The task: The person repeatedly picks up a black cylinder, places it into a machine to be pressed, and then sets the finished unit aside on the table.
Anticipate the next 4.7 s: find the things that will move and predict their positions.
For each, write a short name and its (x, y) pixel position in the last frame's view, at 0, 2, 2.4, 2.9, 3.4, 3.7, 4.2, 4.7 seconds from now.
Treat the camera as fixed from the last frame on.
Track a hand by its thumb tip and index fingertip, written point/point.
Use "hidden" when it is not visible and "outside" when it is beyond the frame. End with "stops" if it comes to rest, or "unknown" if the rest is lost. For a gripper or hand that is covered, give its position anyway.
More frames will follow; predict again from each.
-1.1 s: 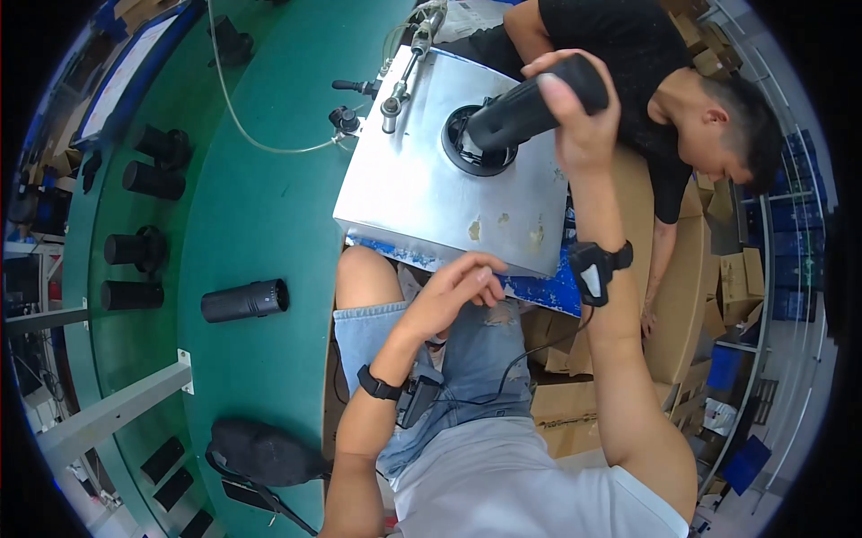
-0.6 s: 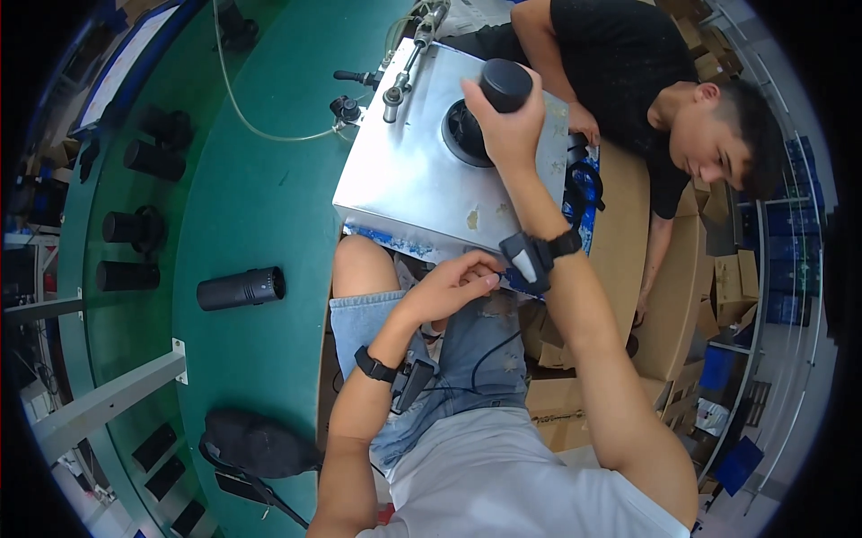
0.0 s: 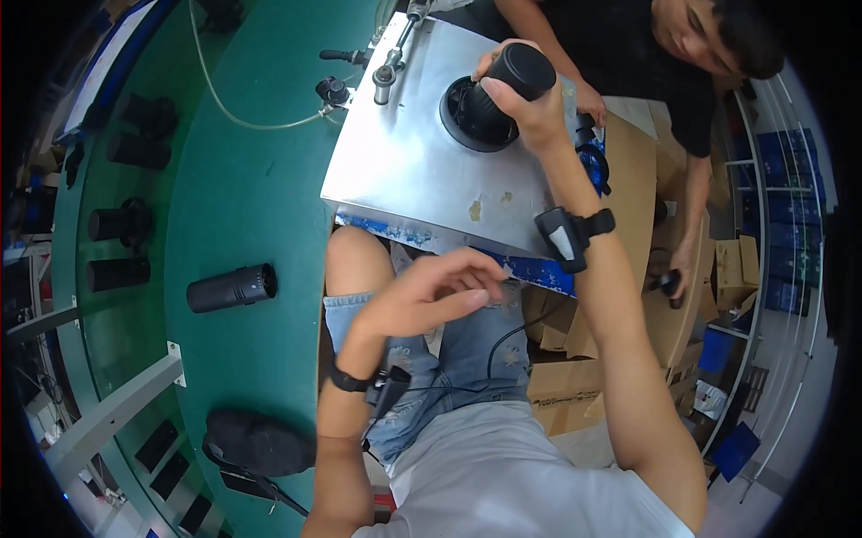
black cylinder: (502, 90) (709, 30) (147, 391) (101, 331) (107, 306) (112, 290) stops
black cylinder: (139, 149) (139, 149) (139, 149) (139, 149) (139, 149) (159, 67) (32, 206) (508, 313)
left hand: (478, 292)/(493, 271) (277, 46)/(270, 38) (219, 330)/(152, 293) (115, 291)/(94, 300) (125, 120)/(109, 99) (166, 88)/(148, 73) (105, 124)/(99, 136) (460, 302)/(437, 236)

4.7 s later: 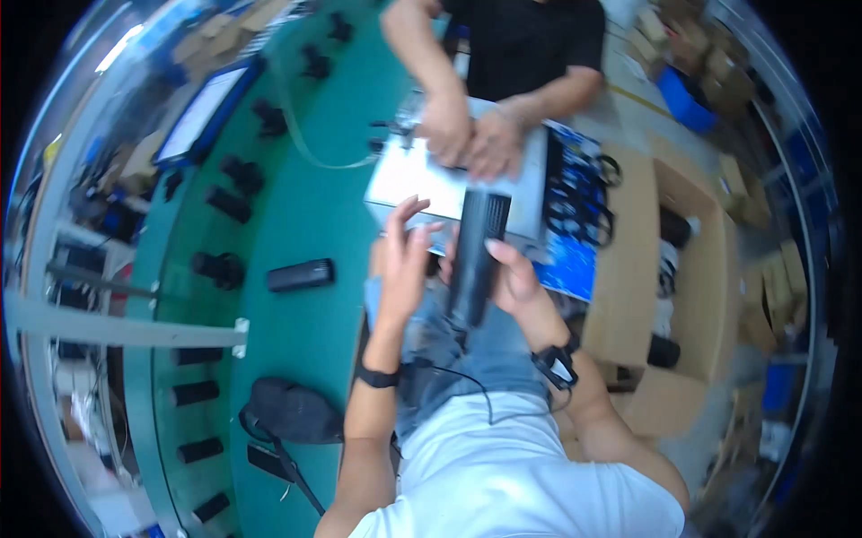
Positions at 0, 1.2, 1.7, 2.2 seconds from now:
black cylinder: (475, 258) (477, 120) (473, 129) (464, 126)
left hand: (432, 237)/(422, 206) (450, 281)/(467, 287) (465, 289)/(476, 291) (470, 291)/(479, 290)
right hand: (493, 244)/(451, 233) (472, 104)/(484, 90) (461, 129)/(480, 111) (446, 119)/(468, 106)

